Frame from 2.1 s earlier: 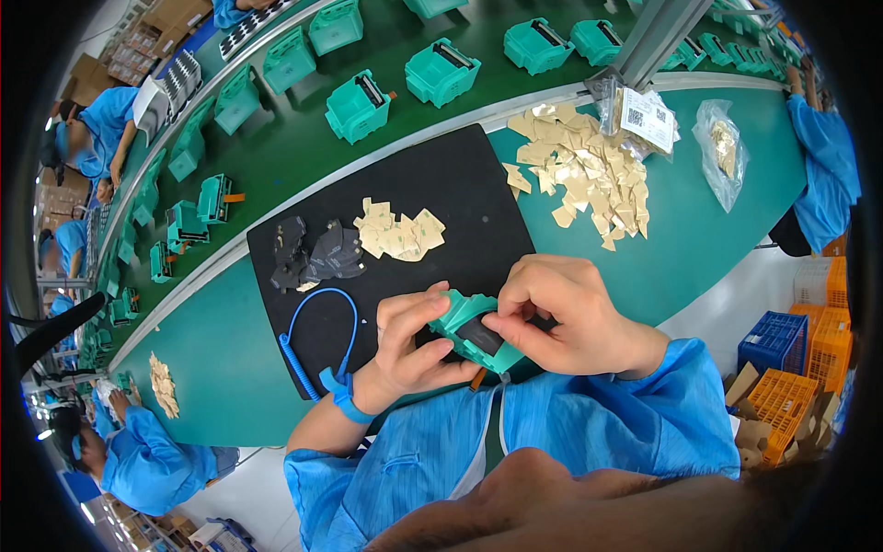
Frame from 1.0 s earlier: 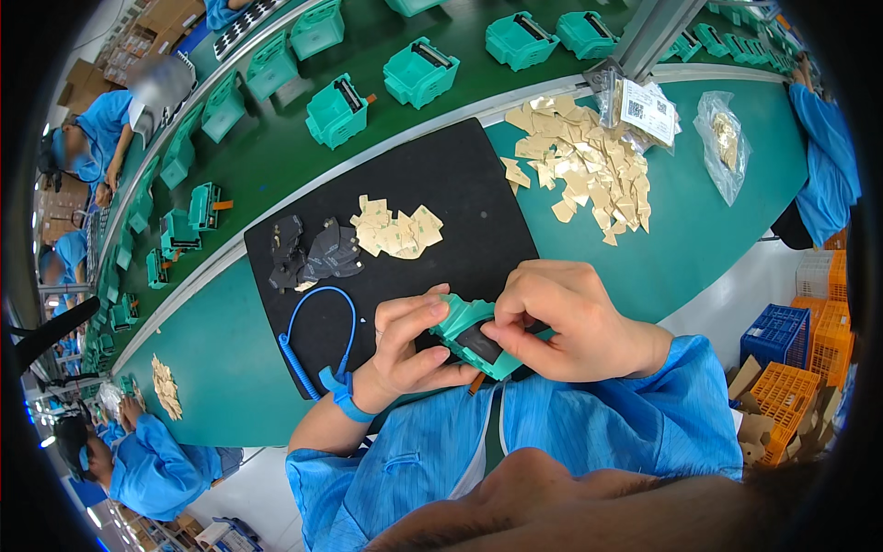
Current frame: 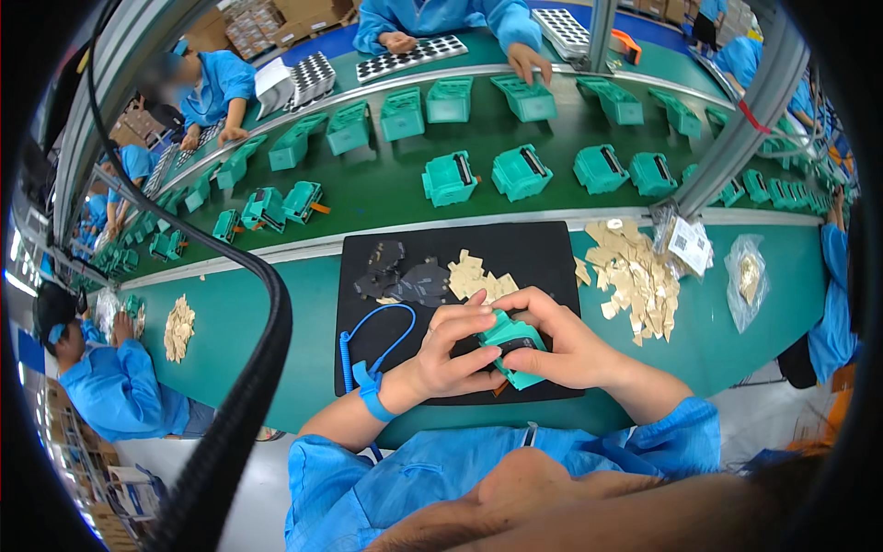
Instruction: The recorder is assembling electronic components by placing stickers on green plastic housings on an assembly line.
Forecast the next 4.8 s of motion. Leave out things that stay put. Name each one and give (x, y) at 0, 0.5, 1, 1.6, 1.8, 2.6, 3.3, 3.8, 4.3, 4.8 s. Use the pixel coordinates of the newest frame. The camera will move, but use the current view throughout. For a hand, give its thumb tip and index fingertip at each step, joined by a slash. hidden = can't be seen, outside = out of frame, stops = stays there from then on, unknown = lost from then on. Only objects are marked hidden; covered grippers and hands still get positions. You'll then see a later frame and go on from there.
green plastic housing: (513, 348) (383, 163) (370, 185) stops
green plastic housing: (602, 168) (602, 168) (592, 173) (525, 347) (521, 350) (528, 344) stops
left hand: (505, 364)/(503, 350) (381, 180)/(362, 147) (352, 207)/(341, 167) (524, 374)/(530, 321) (517, 366)/(518, 321) (500, 295)/(499, 278) (506, 285)/(507, 277) (510, 282)/(513, 279) (515, 291)/(517, 287) (514, 291)/(508, 280)
right hand: (507, 358)/(496, 313) (555, 300)/(562, 277) (588, 196)/(594, 184) (539, 288)/(538, 271) (514, 286)/(513, 267) (515, 281)/(515, 273) (587, 293)/(584, 276) (518, 286)/(518, 274) (530, 294)/(530, 286) (530, 296)/(534, 293)

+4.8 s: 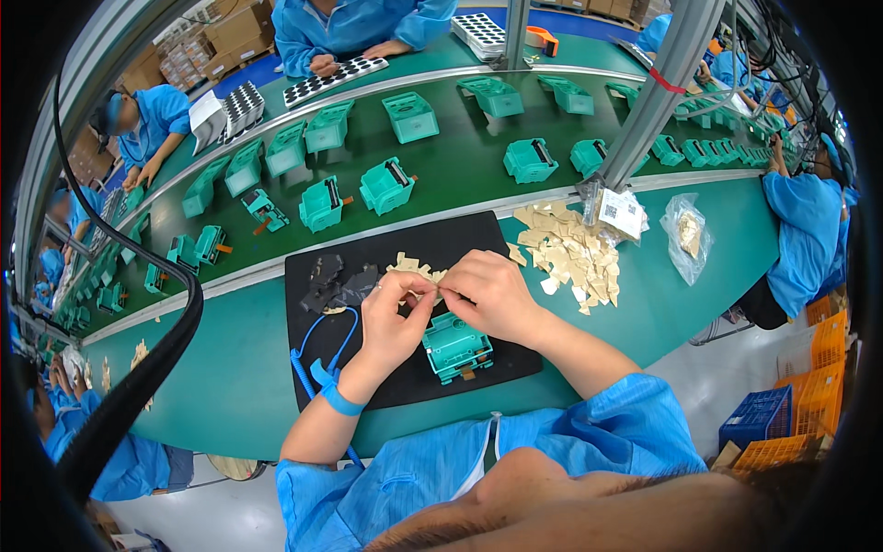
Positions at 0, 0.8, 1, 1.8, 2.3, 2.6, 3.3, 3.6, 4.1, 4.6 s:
green plastic housing: (457, 346) (457, 346) (457, 346) (457, 346) (457, 346) (474, 335) (476, 334) (476, 335) (474, 332) (480, 318)
black sticker: (437, 287) (445, 279) (452, 280) (459, 298) (470, 320) (495, 304) (503, 313) (502, 314) (494, 315) (484, 317)
left hand: (431, 292)/(421, 282) (433, 287)/(433, 279) (438, 290)/(440, 284) (445, 315)/(447, 304) (462, 316)/(462, 275) (474, 360)/(472, 322) (477, 357)/(472, 321) (476, 358)/(474, 319) (474, 358)/(475, 318) (480, 357)/(470, 313)
right hand: (448, 295)/(452, 290) (537, 250)/(535, 245) (460, 291)/(460, 275) (521, 272)/(523, 274) (481, 329)/(478, 316) (497, 299)/(503, 300) (489, 312)/(496, 310) (488, 313)/(496, 311) (487, 311)/(494, 308) (494, 308)/(501, 299)

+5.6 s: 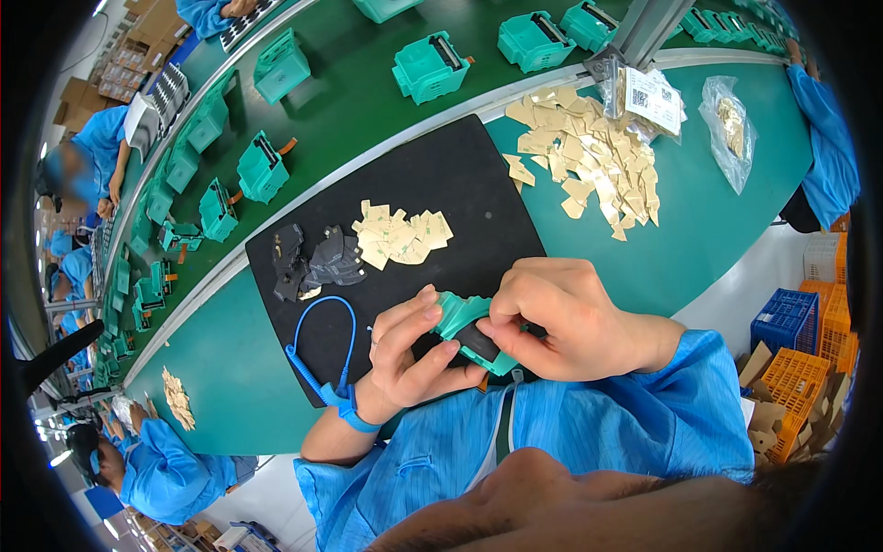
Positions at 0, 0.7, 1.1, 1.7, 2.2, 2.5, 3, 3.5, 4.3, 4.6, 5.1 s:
green plastic housing: (476, 334) (409, 304) (332, 103) (290, 137) stops
green plastic housing: (534, 40) (534, 40) (534, 40) (502, 10) (440, 322) (454, 309) (448, 316) (461, 307) stops
black sticker: (477, 341) (423, 274) (330, 82) hidden hidden hidden hidden hidden hidden hidden hidden
black sticker: hidden hidden hidden hidden hidden hidden (442, 215) (442, 230) (436, 218) (446, 222) (457, 232)
left hand: (493, 373)/(460, 339) (448, 328)/(397, 292) (368, 292)/(322, 267) (380, 298)/(364, 281) (443, 325)/(405, 280) (467, 326)/(441, 275) (465, 340)/(439, 287) (431, 251)/(423, 224) (429, 243)/(425, 223) (444, 241)/(446, 229) (454, 242)/(452, 237)
right hand: (491, 326)/(505, 318) (451, 310)/(398, 240) (339, 114)/(344, 66) (513, 59)/(521, 49) (431, 242)/(432, 229) (449, 223)/(448, 207) (450, 226)/(443, 203) (446, 220)/(452, 219) (442, 239)/(451, 226) (458, 237)/(455, 229) (473, 230)/(471, 232)

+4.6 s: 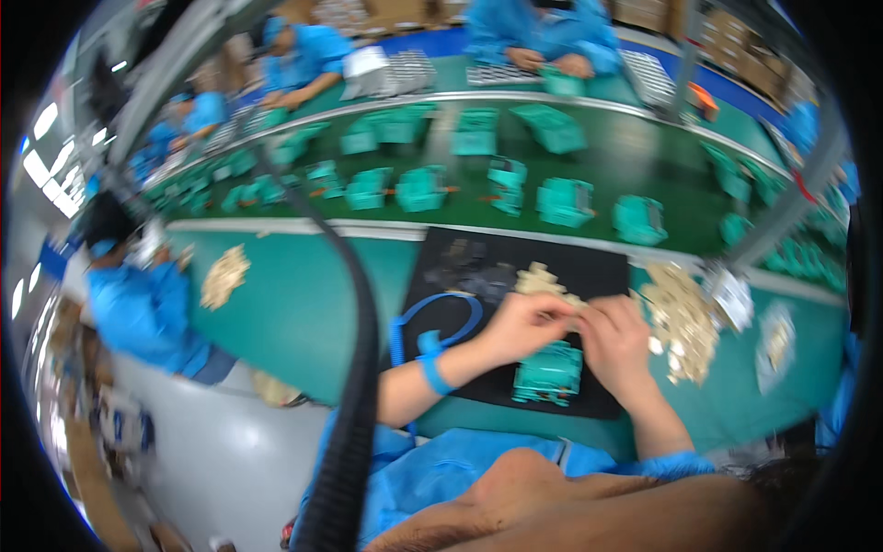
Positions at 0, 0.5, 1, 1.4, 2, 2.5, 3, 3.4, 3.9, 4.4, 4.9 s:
green plastic housing: (548, 374) (548, 374) (548, 374) (548, 374) (548, 374) (548, 374) (548, 374) (568, 371) (574, 378) stops
black sticker: (577, 309) (578, 321) (587, 315) (602, 319) (593, 329) (603, 330) (583, 361) (626, 350) (605, 363) stops
left hand: (562, 325)/(569, 317) (569, 329)/(571, 324) (575, 316)/(578, 312) (586, 323)/(590, 318) (583, 343)/(587, 334) (588, 345)/(589, 337) (563, 347)/(598, 307) (547, 385)/(573, 354) (557, 402)/(570, 365) (561, 400)/(574, 363) (555, 401)/(579, 360)
right hand: (581, 323)/(587, 314) (589, 326)/(590, 324) (669, 314)/(673, 311) (600, 329)/(609, 328) (595, 339)/(599, 337) (619, 335)/(620, 338) (641, 334)/(649, 313) (611, 348)/(618, 346) (591, 357)/(601, 359) stops

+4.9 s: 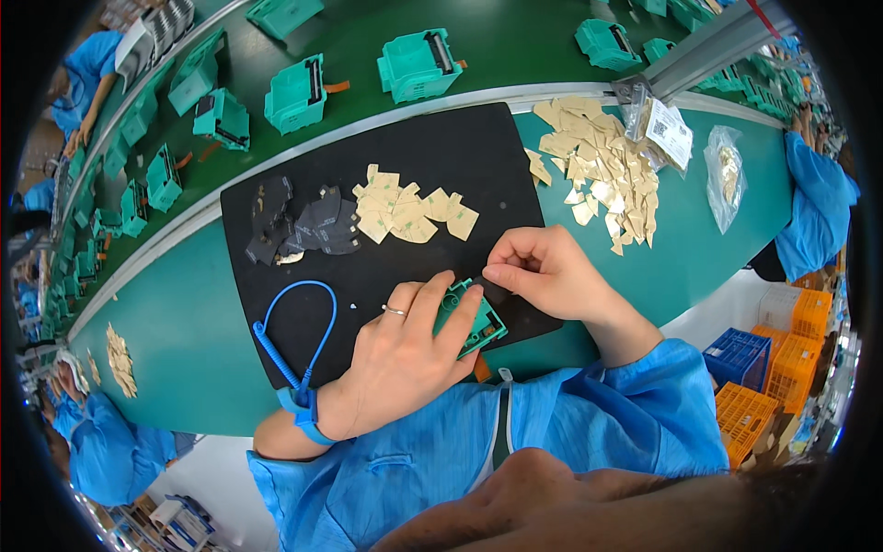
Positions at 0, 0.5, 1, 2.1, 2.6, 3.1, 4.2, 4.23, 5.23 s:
green plastic housing: (470, 317) (494, 325) (498, 332) (505, 334) (487, 326) (483, 33) (447, 34) stops
black sticker: (502, 302) (496, 325) (496, 337) (497, 340) (474, 319) (479, 12) hidden hidden hidden
left hand: (462, 348)/(468, 292) (487, 354)/(464, 326) (486, 358)/(467, 336) (483, 367)/(472, 343) (467, 343)/(466, 327) (425, 291)/(414, 255) (467, 236)/(465, 223) (470, 234)/(470, 224) (458, 236)/(462, 233)
right hand: (488, 272)/(495, 273) (505, 311)/(511, 281) (510, 327)/(537, 310) (513, 328)/(536, 317) (504, 337)/(505, 275) (469, 44)/(485, 2) (492, 245)/(495, 228) (499, 242)/(500, 225) (481, 235)/(489, 231)

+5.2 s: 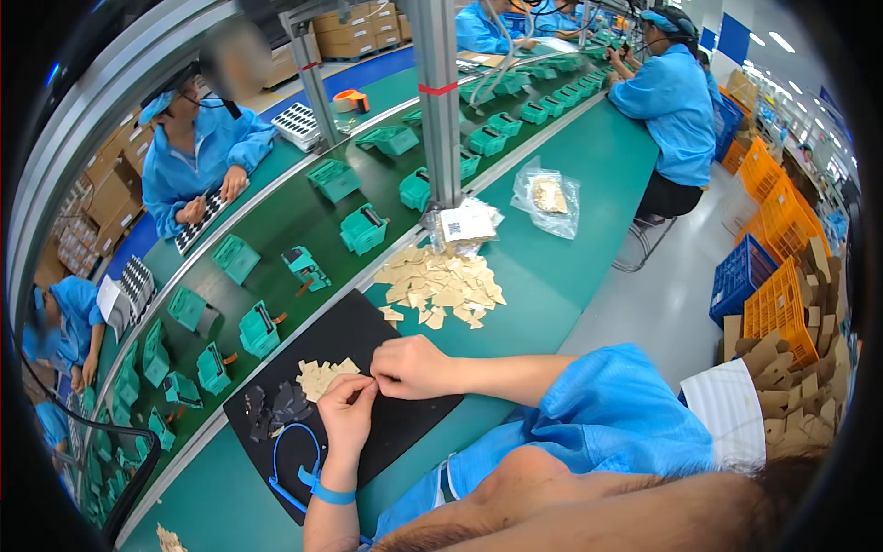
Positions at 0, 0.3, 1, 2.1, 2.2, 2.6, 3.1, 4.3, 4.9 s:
green plastic housing: (417, 189) (417, 189) (417, 189) (417, 189) (417, 189) (393, 204) (366, 414) (381, 384) (382, 384)
black sticker: (374, 379) (378, 374) (355, 370) (357, 382) (357, 383) (361, 385) (347, 384) (417, 367) (418, 370)
left hand: (372, 384)/(372, 381) (371, 380)/(366, 374) (355, 384)/(351, 380) (360, 397)/(351, 392) (358, 398)/(350, 392) (360, 400)/(355, 394) (346, 395)/(317, 369) (420, 417)/(396, 393) (417, 417)/(400, 390)
right hand: (383, 376)/(385, 371) (422, 295)/(427, 290) (369, 382)/(370, 372) (434, 295)/(443, 291) (427, 276)/(433, 271) (403, 211)/(412, 207) (382, 383)/(385, 396) (405, 373)/(413, 367) (406, 376)/(413, 371)

